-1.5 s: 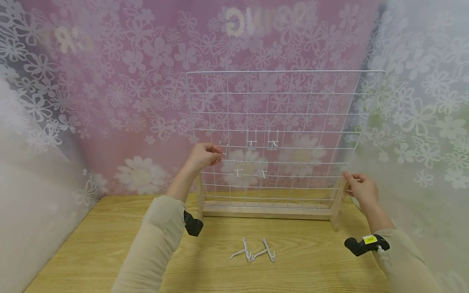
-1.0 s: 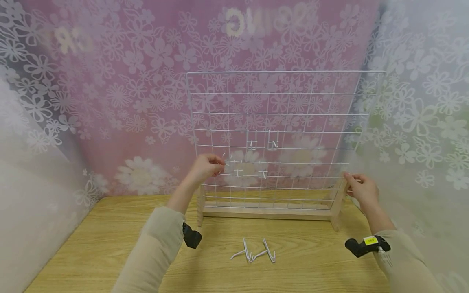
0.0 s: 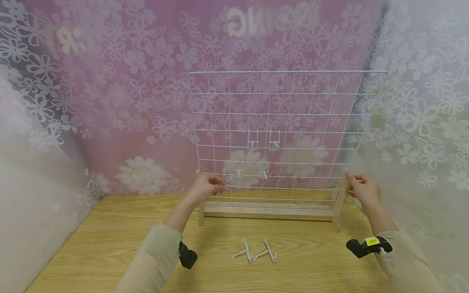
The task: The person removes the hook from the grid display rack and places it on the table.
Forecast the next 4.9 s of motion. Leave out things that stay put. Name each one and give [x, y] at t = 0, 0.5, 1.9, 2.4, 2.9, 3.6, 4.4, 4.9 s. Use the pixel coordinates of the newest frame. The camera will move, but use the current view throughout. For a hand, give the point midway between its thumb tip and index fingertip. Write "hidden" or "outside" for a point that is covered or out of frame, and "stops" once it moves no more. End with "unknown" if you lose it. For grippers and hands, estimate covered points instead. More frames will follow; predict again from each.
white metal display hook: [226, 186] [225, 196] [222, 225] [225, 237] [225, 243] [226, 248] stops
left hand: [229, 187] [226, 197] [224, 226] [225, 237] [225, 244] [226, 248] stops

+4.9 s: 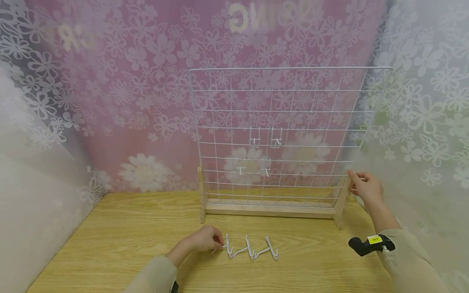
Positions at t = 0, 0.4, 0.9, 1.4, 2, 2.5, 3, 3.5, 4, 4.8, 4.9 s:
left hand: [227, 248] [225, 245] [221, 234] [223, 222] [226, 206] [228, 195] [232, 185] [236, 175] [241, 169] [248, 169] [248, 170]

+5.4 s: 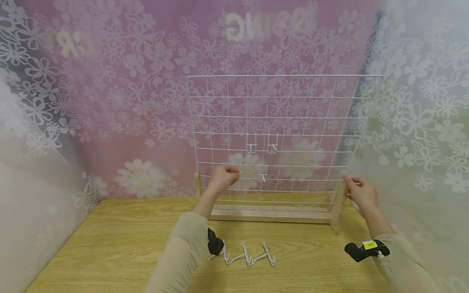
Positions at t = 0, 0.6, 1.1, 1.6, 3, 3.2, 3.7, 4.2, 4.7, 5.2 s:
white metal display hook: [239, 173] [237, 172] [227, 177] [219, 182] [203, 198] [202, 202] [199, 210] [199, 221] [198, 230] [201, 241]
left hand: [244, 174] [242, 174] [233, 178] [225, 184] [207, 199] [204, 202] [203, 212] [201, 221] [200, 230] [201, 242]

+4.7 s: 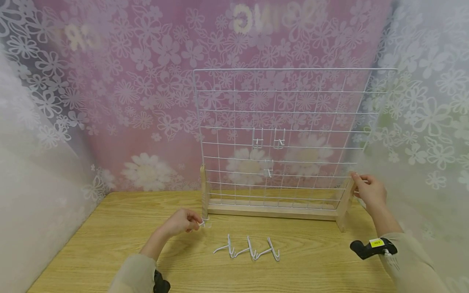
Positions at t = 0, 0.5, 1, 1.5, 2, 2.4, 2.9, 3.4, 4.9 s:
white metal display hook: [204, 224] [206, 235] [207, 242] stops
left hand: [206, 225] [207, 236] [207, 241] [207, 243] [206, 244] [206, 244] [206, 238] [209, 227] [240, 193]

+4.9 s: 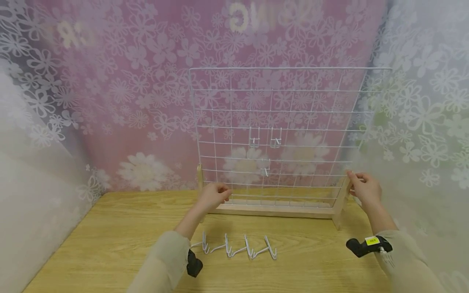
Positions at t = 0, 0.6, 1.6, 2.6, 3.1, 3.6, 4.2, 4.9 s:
white metal display hook: [265, 169] [265, 169] [265, 169] [267, 170] [268, 170] [267, 168] [260, 170] [247, 179]
left hand: [237, 192] [247, 185] [265, 172] [274, 170] [275, 171] [273, 169] [265, 172] [253, 181]

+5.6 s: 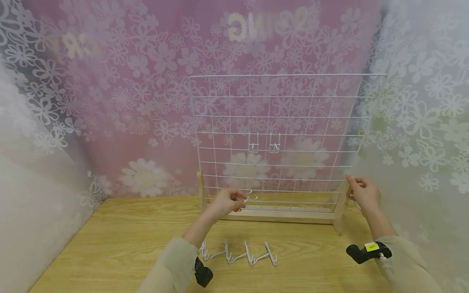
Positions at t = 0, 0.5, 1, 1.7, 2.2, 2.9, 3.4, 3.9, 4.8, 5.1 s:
white metal display hook: [248, 199] [253, 211] [264, 228] [278, 249] [279, 264] [277, 274] [278, 277] stops
left hand: [252, 201] [255, 214] [265, 233] [276, 255] [276, 268] [276, 277] [276, 279] [276, 281] [275, 283] [275, 278]

